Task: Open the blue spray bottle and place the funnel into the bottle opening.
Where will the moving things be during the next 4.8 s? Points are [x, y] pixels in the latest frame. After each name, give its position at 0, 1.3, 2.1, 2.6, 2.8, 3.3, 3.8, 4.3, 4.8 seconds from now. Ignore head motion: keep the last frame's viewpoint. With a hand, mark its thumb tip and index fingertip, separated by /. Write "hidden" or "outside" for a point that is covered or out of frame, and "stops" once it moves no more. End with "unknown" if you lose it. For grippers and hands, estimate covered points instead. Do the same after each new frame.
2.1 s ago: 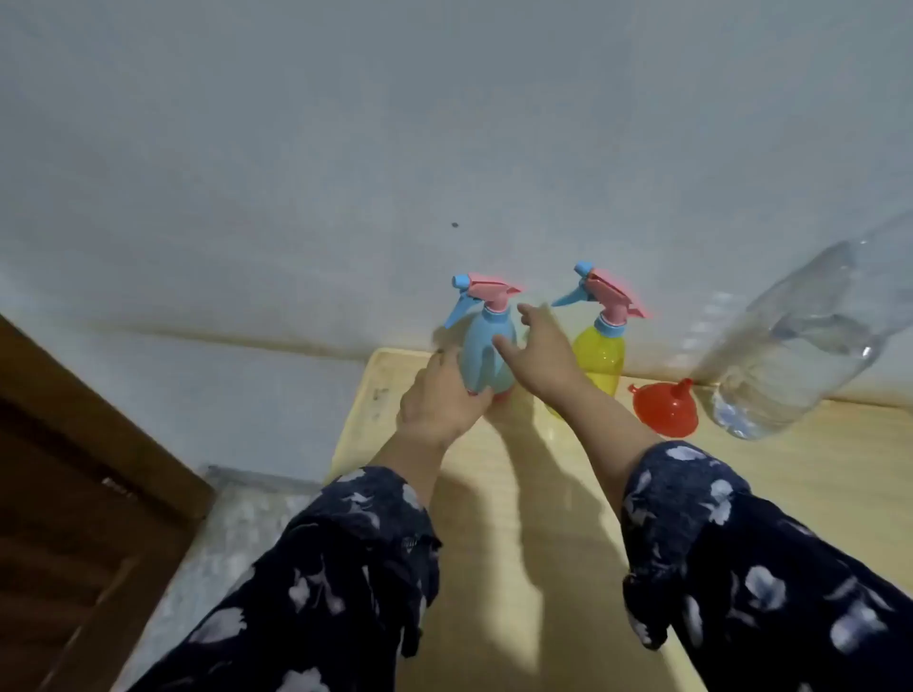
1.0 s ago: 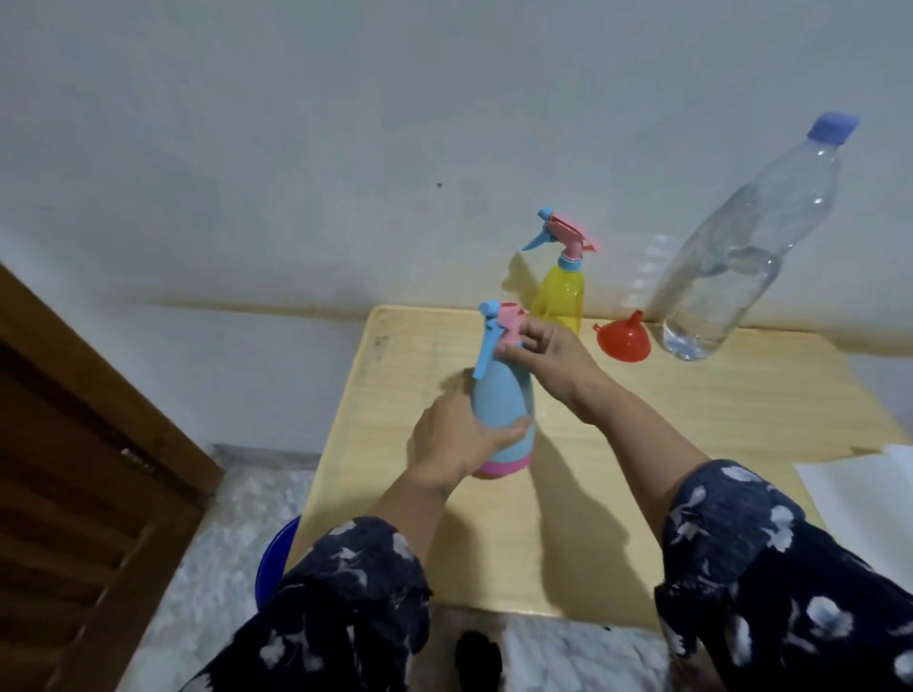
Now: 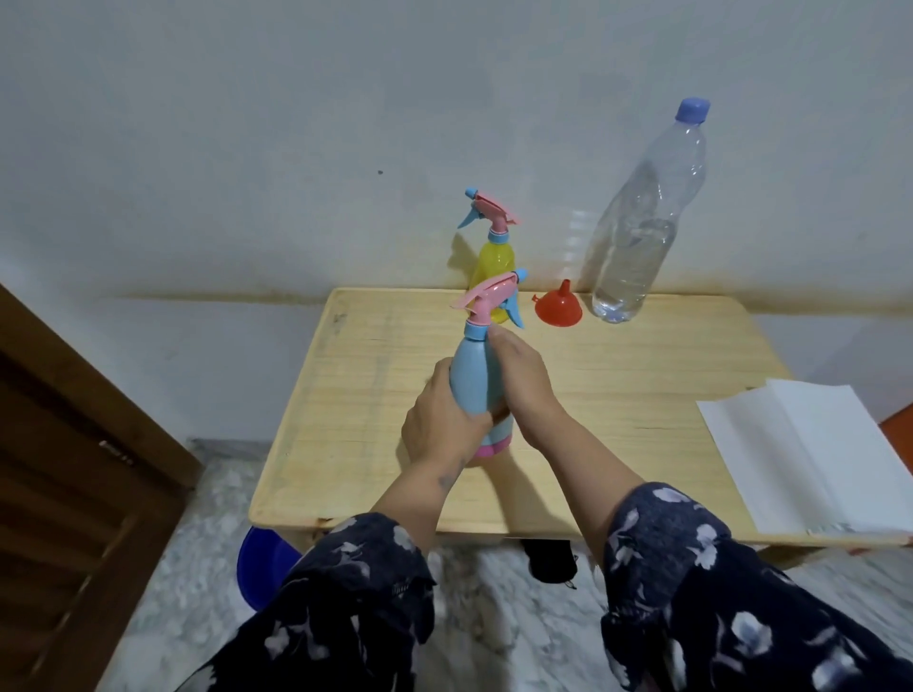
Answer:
blue spray bottle body: [479, 388] [471, 403] stops
pink and blue spray nozzle: [491, 294] [472, 314] [558, 372] [533, 395] stops
red funnel: [558, 305] [558, 305] [558, 305] [558, 305] [558, 305] [560, 304] [552, 304] [550, 302] [558, 338]
left hand: [503, 402]/[464, 367] [492, 418]/[454, 374] [491, 418]/[457, 376] [490, 419]/[454, 375] [489, 419]/[455, 376] [497, 417]/[467, 368] [498, 416]/[463, 368] [497, 416]/[465, 369] [491, 419]/[458, 375]
right hand: [487, 325]/[472, 337] [453, 338]/[476, 331] [538, 380]/[540, 406] [543, 395]/[544, 420] [572, 370]/[577, 379] [553, 319]/[580, 292] [533, 313]/[564, 295] [533, 304]/[568, 288] [575, 294]/[547, 341]

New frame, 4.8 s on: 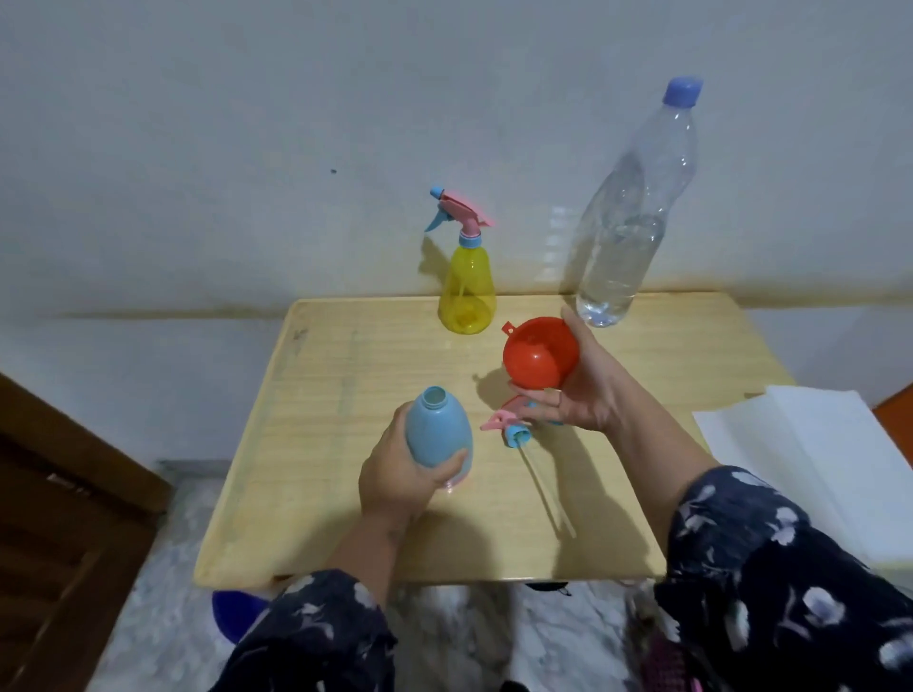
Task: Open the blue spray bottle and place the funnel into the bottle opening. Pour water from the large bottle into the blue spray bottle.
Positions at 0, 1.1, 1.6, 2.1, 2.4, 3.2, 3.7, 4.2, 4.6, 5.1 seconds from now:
red funnel: [541, 354] [446, 365] [436, 373] [421, 372] stops
large clear water bottle: [636, 214] [636, 214] [636, 214] [636, 214] [636, 214] [636, 214] [641, 203] [644, 210] [701, 263] [734, 383]
blue bottle cap: [682, 93] [682, 93] [682, 93] [682, 93] [682, 93] [682, 93] [669, 99] [668, 111] [739, 133] [789, 244]
left hand: [468, 453]/[428, 404] [468, 453]/[425, 408] [465, 451]/[418, 406] [462, 449]/[419, 413] [474, 463]/[419, 409] [602, 273]/[582, 242] [658, 275]/[590, 241] [655, 278]/[596, 245] [707, 343]/[626, 303] [742, 468]/[653, 412]
right hand: [557, 307]/[528, 357] [406, 404]/[418, 333] [402, 418]/[409, 330] [391, 415]/[401, 337] [425, 327]/[437, 304] [684, 252]/[682, 219] [634, 223]/[669, 187] [622, 225]/[658, 188] [674, 289]/[713, 238] [711, 422]/[758, 352]

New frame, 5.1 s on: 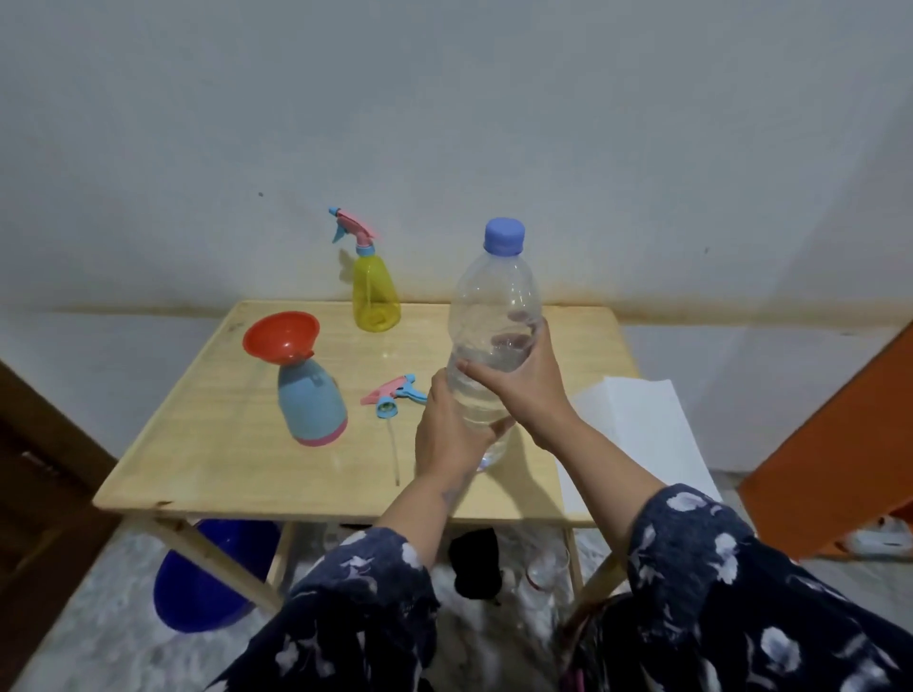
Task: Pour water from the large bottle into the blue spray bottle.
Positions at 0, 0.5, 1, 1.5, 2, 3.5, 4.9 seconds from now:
large clear water bottle: [494, 342] [480, 352] [479, 352] [479, 354] [480, 353] [484, 346] [402, 412]
blue bottle cap: [504, 235] [486, 237] [481, 232] [481, 231] [481, 228] hidden hidden
left hand: [515, 416]/[458, 373] [525, 372]/[449, 322] [523, 366]/[459, 338] [521, 372]/[434, 303] [517, 371]/[430, 305] [501, 409]/[441, 333] [322, 383]/[298, 368]
right hand: [457, 364]/[503, 317] [477, 253]/[502, 229] [462, 230]/[486, 228] [462, 227]/[489, 221] [458, 232]/[475, 219] [462, 387]/[517, 310] [367, 411]/[371, 329]

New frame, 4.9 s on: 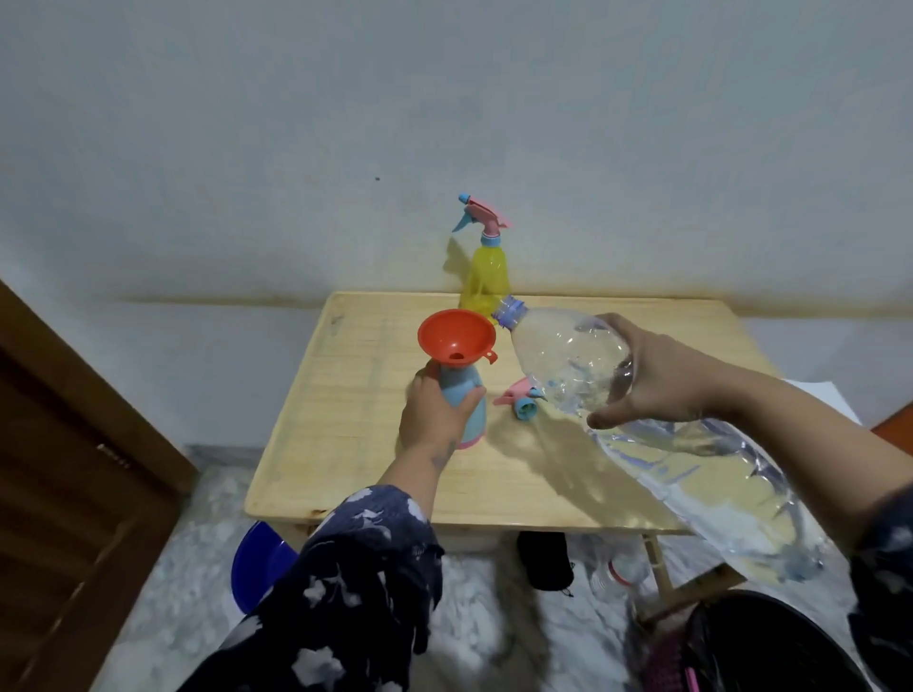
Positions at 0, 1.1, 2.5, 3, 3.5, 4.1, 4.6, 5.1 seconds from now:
large clear water bottle: [649, 428] [658, 416] [661, 413] [643, 365] [686, 316] [689, 299] stops
left hand: [481, 385]/[446, 368] [478, 384]/[447, 365] [480, 384]/[445, 366] [479, 385]/[443, 369] [479, 385]/[442, 371] [481, 386]/[445, 370] [484, 388]/[448, 373] [468, 398]/[446, 377]
right hand: [591, 424]/[575, 332] [598, 419]/[567, 338] [601, 417]/[572, 329] [602, 354]/[628, 259] [644, 309]/[708, 278] [647, 297]/[722, 268] [484, 426]/[542, 373] [424, 362]/[466, 314]

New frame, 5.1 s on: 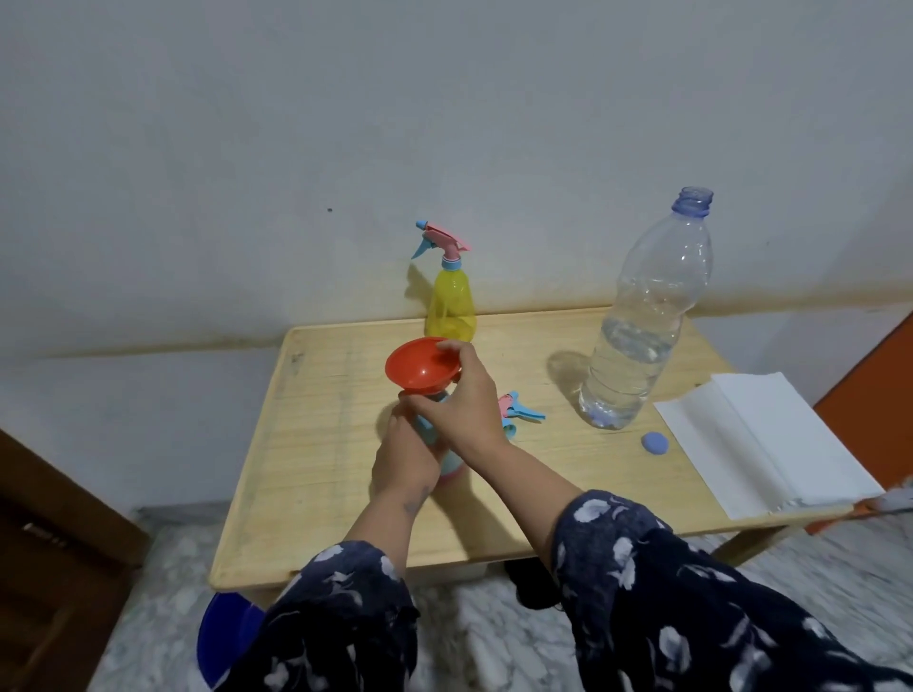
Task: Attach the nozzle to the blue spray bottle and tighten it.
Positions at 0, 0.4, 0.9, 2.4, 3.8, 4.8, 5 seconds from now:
blue spray bottle body: [439, 442] [439, 428] [438, 429] [437, 426] [459, 444] [455, 428] [456, 429]
pink and blue spray nozzle: [514, 410] [514, 410] [514, 410] [469, 279] [449, 321] [448, 324] [458, 323]
red funnel: [424, 367] [513, 356] [571, 427] stops
left hand: [446, 429]/[421, 409] [461, 423]/[419, 385] [459, 426]/[414, 385] [466, 440]/[422, 396] [483, 429]/[466, 393] [479, 415]/[442, 391] [483, 410]/[443, 390]
right hand: [399, 398]/[437, 343] [483, 367]/[528, 329] [535, 425]/[592, 398] [465, 289]/[455, 299] [429, 364]/[445, 349] [437, 354]/[435, 353] [429, 359]/[461, 356]

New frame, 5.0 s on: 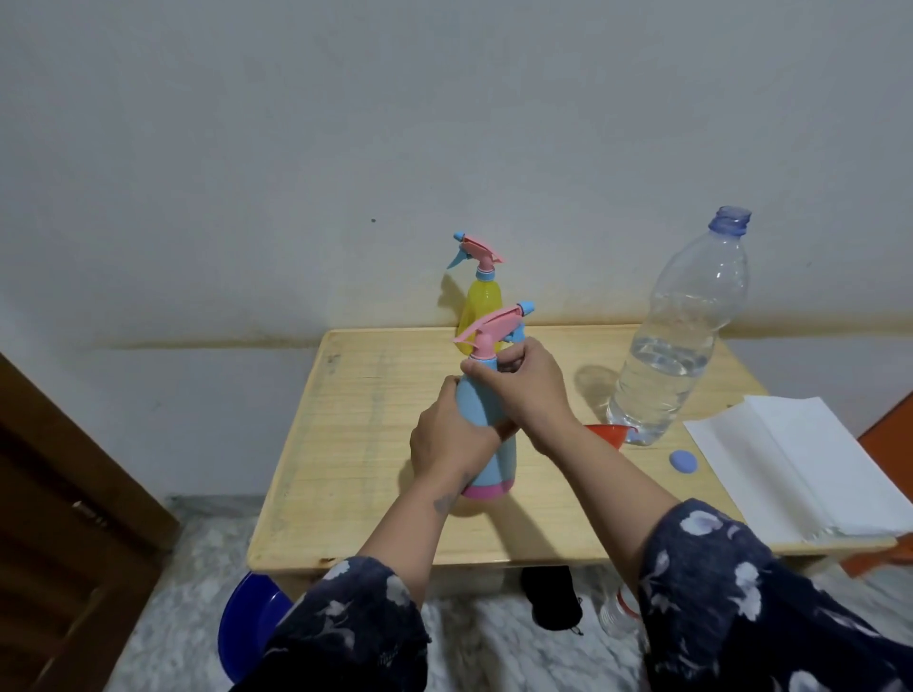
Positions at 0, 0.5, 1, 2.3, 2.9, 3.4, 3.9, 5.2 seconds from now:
blue spray bottle body: [486, 431] [488, 425] [490, 417] [564, 543] [605, 573] [594, 606] [573, 578] [433, 361]
pink and blue spray nozzle: [494, 328] [493, 329] [497, 320] [548, 425] [570, 446] [550, 472] [531, 449] [431, 285]
left hand: [513, 414]/[475, 393] [516, 415]/[474, 388] [515, 403]/[475, 382] [473, 448]/[465, 450] [453, 473]/[429, 474] [444, 471]/[423, 470] [443, 473]/[421, 474] [461, 381]/[426, 348]
right hand: [464, 361]/[495, 361] [452, 356]/[477, 356] [472, 353]/[475, 362] [528, 400]/[522, 429] [540, 423]/[543, 464] [523, 447]/[527, 498] [505, 425]/[508, 475] [410, 339]/[431, 324]

